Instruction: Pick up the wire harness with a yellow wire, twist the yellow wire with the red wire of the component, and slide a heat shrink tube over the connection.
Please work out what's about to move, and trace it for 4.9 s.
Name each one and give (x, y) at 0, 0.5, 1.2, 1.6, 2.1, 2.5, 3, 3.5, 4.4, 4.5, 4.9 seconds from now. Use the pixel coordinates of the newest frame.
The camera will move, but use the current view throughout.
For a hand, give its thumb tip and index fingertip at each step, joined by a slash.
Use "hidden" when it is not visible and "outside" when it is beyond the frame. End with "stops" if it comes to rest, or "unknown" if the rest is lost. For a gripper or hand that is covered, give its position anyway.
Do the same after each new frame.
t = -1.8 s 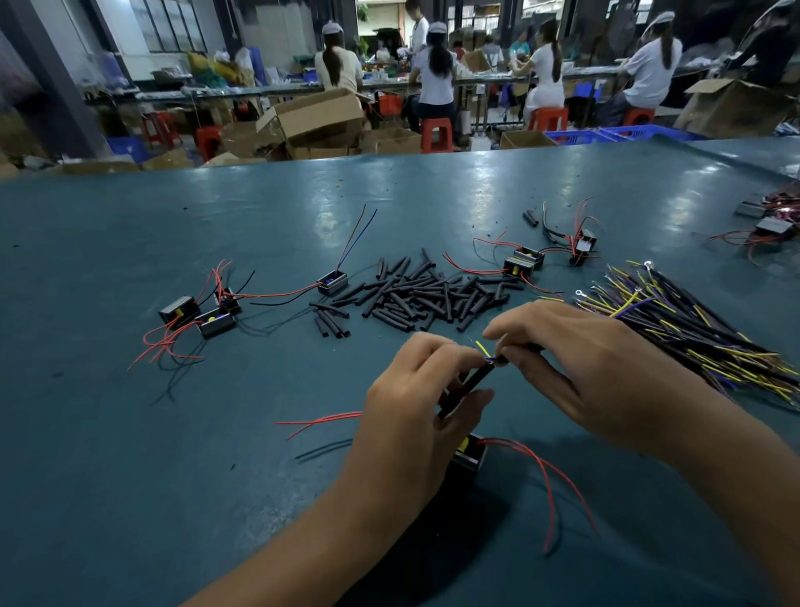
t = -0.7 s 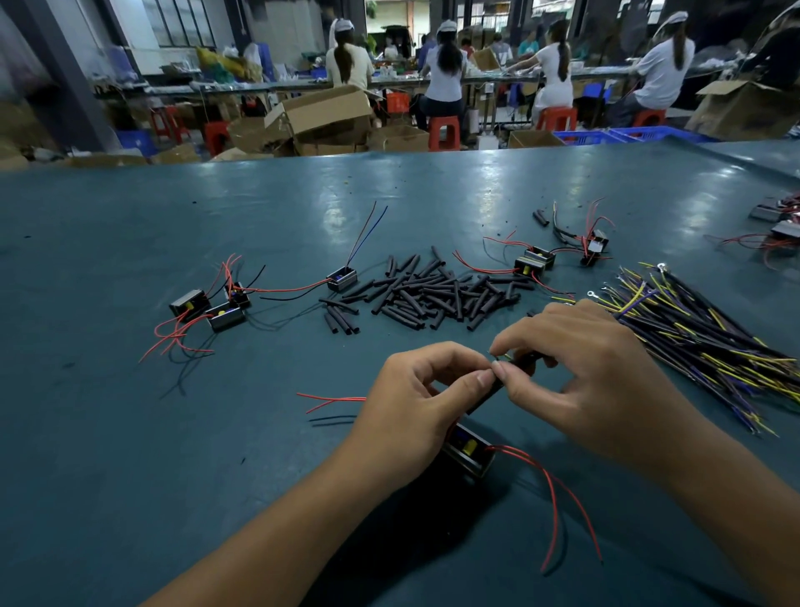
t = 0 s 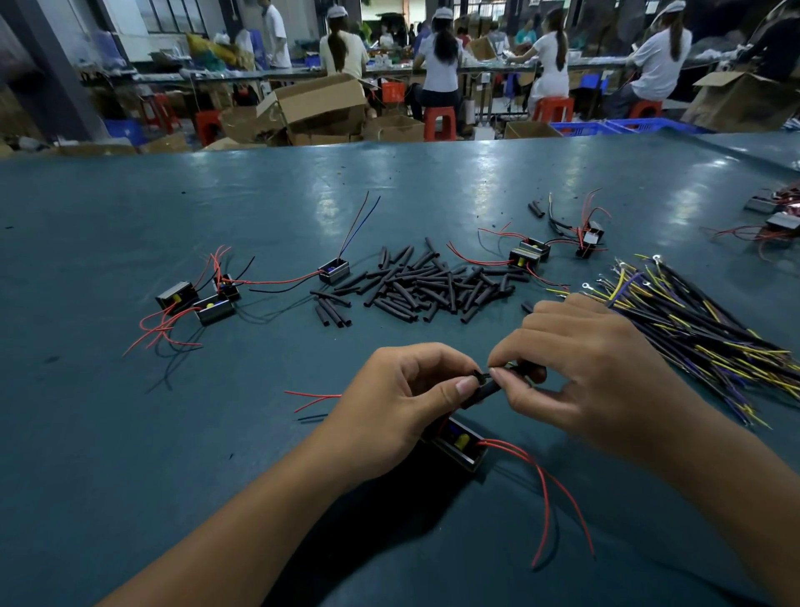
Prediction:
black wire harness with yellow wire: (522, 369) (528, 365) (519, 361) (521, 357) (526, 363) (527, 362) (538, 349) (523, 354) (506, 357) (501, 344) (477, 350)
joined black components with red wires: (460, 444) (459, 446) (460, 440) (457, 439) (440, 443) (445, 447) (445, 450) (443, 450) (443, 455) (443, 450) (445, 442)
left hand: (470, 381)/(478, 385) (473, 387)/(474, 386) (473, 379)/(477, 377) (475, 374)/(483, 376) (468, 376)/(481, 377) (480, 384)/(486, 377) (469, 378)/(481, 379) (470, 374)/(486, 373) (476, 380)/(471, 375) (472, 371)/(466, 374) (470, 358)/(474, 353)
right hand: (494, 365)/(501, 373) (501, 366)/(505, 365) (497, 359)/(502, 367) (502, 375)/(492, 366) (503, 378)/(504, 372) (512, 370)/(500, 370) (515, 365)/(490, 329) (504, 357)/(504, 357) (492, 358)/(496, 357) (493, 340)/(494, 330) (469, 339)/(469, 354)

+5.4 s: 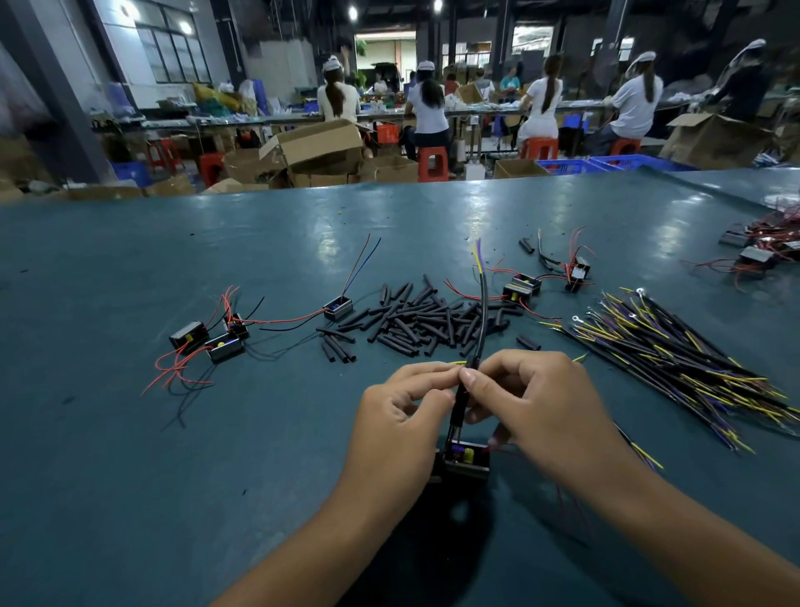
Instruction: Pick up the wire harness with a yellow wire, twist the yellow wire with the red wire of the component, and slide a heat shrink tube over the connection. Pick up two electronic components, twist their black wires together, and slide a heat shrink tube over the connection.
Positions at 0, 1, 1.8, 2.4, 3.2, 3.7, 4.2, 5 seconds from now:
black wire harness with yellow wire: (482, 319) (565, 128) (539, 231) stops
joined black components with red wires: (465, 459) (572, 221) (562, 254) stops
black component with red, black and blue wires: (338, 308) (338, 308) (338, 308) (342, 307) (307, 174) (423, 315) (445, 449) (484, 415)
black component with red and black wires: (235, 327) (235, 327) (235, 327) (235, 327) (283, 317) (329, 408) (321, 418) (327, 446)
left hand: (441, 391)/(474, 376) (462, 419)/(477, 430) (378, 375)/(390, 376) (339, 303)/(319, 302) (298, 170)/(285, 204) (411, 315)/(387, 328) (336, 367)/(360, 361) (349, 421)/(339, 432)
right hand: (463, 371)/(467, 393) (554, 145)/(589, 152) (384, 353)/(388, 351) (410, 416)/(408, 414) (406, 420)/(404, 416) (470, 333)/(463, 321) (445, 406)/(442, 395) (469, 439)/(477, 411)

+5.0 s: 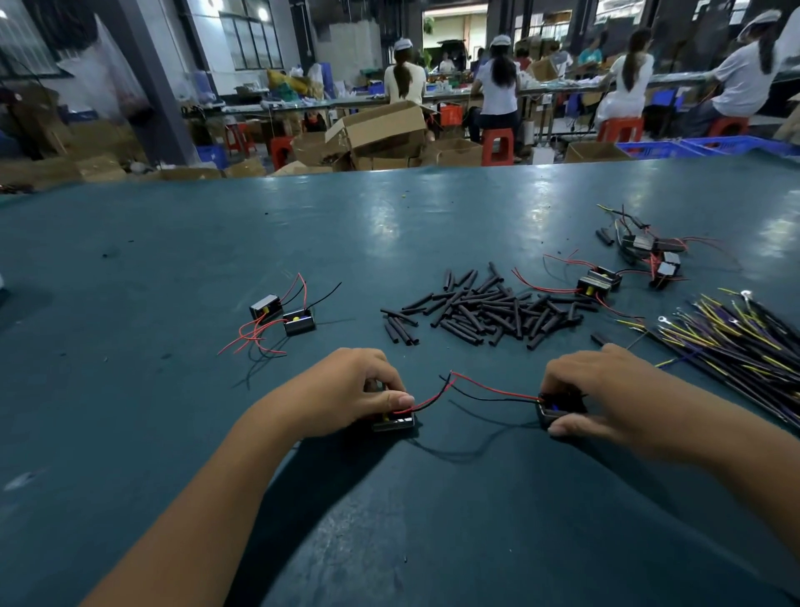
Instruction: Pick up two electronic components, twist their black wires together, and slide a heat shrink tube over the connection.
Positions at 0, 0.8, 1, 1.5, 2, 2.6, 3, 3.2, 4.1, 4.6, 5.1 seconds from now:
black component with red, black and blue wires: (559, 408) (554, 409) (549, 408) (537, 407) (537, 411) hidden hidden hidden hidden hidden hidden
black component with red and black wires: (394, 419) (396, 421) (396, 427) (393, 430) (393, 430) (425, 438) (434, 442) (435, 442) (442, 446) (444, 450) (446, 453)
left hand: (415, 398)/(404, 408) (441, 384)/(445, 394) (440, 398)/(435, 396) (424, 376)/(422, 387) (427, 371)/(421, 379) (464, 377)/(462, 391) (463, 380)/(458, 394) (464, 381)/(459, 393) (492, 387)/(483, 385) (478, 394)/(481, 398) (481, 383)/(478, 388)
right hand: (538, 431)/(549, 403) (495, 396)/(506, 385) (492, 410)/(497, 397) (496, 420)/(502, 398) (496, 413)/(503, 400) (484, 382)/(486, 388) (504, 364)/(508, 375) (503, 370)/(503, 378) (497, 390)/(497, 390) (502, 394)/(501, 394) (509, 384)/(511, 384)

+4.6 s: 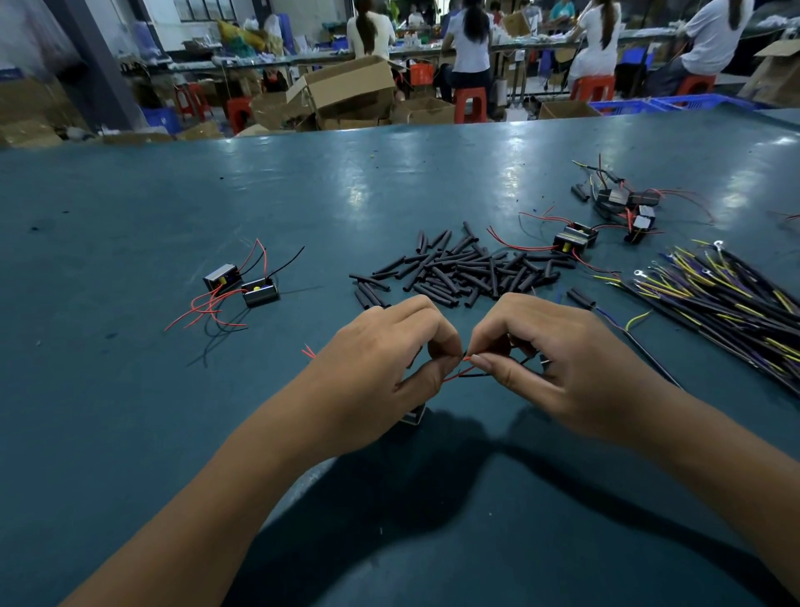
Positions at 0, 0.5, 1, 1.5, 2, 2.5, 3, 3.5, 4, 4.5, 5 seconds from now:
left hand: (450, 355)/(452, 359) (452, 342)/(449, 348) (457, 357)/(456, 351) (462, 346)/(458, 352) (462, 343)/(467, 352) (466, 348)/(462, 352) (473, 354)/(466, 354) (452, 336)/(442, 367) (453, 354)/(447, 344) stops
right hand: (475, 353)/(474, 353) (482, 342)/(484, 342) (493, 335)/(496, 337) (511, 312)/(518, 318) (476, 331)/(474, 341) (474, 335)/(467, 341) (471, 333)/(472, 346) (461, 355)/(466, 359) stops

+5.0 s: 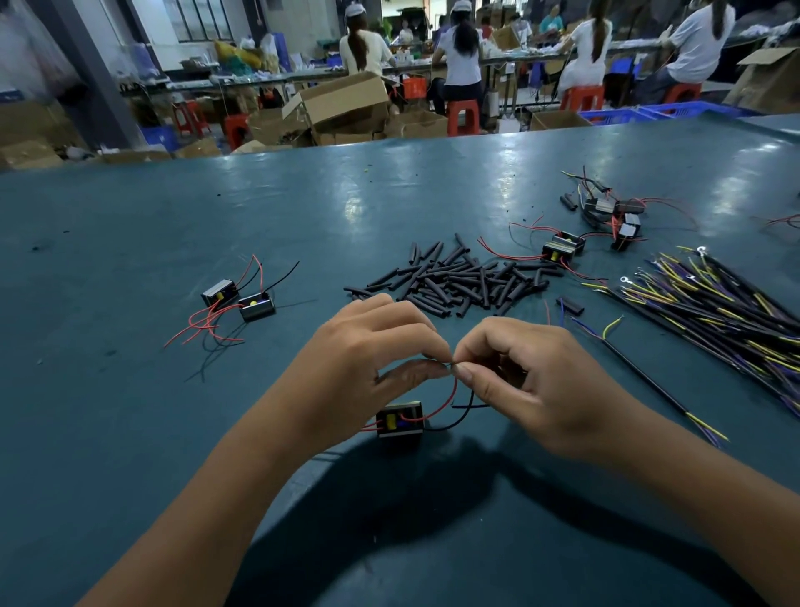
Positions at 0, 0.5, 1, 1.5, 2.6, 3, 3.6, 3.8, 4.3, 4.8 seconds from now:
black component with red and black wires: (400, 419) (402, 416) (404, 417) (409, 420) (419, 402) hidden hidden hidden (380, 399) hidden
left hand: (447, 362)/(441, 357) (450, 358)/(447, 374) (448, 347)/(445, 344) (447, 359)/(444, 366) (453, 397)/(444, 379) (440, 373)/(445, 378) (459, 383)/(445, 364) (447, 376)/(428, 351) (400, 393)/(401, 370) (440, 360)/(431, 359)
right hand: (456, 367)/(457, 371) (456, 365)/(458, 368) (457, 359)/(460, 368) (461, 365)/(464, 370) (474, 338)/(474, 346) (476, 337)/(479, 343) (483, 363)/(484, 351) (481, 379)/(484, 361) (494, 376)/(497, 375) (500, 362)/(491, 361)

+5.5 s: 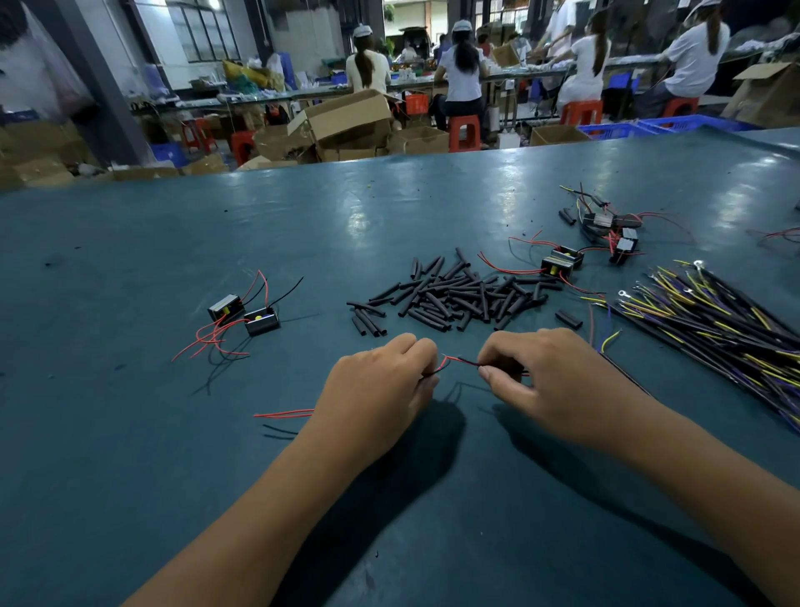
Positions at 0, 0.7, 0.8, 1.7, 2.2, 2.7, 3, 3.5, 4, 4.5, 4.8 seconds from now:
black component with red and black wires: hidden (413, 419) (413, 418) (414, 414) (418, 415) (421, 418) (427, 416) (431, 411) (423, 421) (413, 417) (420, 416)
left hand: (441, 370)/(427, 365) (453, 368)/(452, 367) (455, 366)/(454, 359) (457, 368)/(450, 378) (454, 375)/(455, 383) (452, 371)/(455, 382) (447, 367)/(453, 381) (449, 362)/(449, 374) (449, 366)/(449, 366) (450, 377)/(452, 369) (460, 377)/(463, 369)
right hand: (480, 370)/(486, 376) (475, 364)/(476, 370) (479, 362)/(479, 367) (469, 376)/(473, 380) (474, 375)/(479, 380) (478, 375)/(486, 383) (477, 376)/(485, 383) (477, 369)/(485, 380) (477, 372)/(483, 386) (481, 355)/(488, 371) (473, 353)/(470, 362)

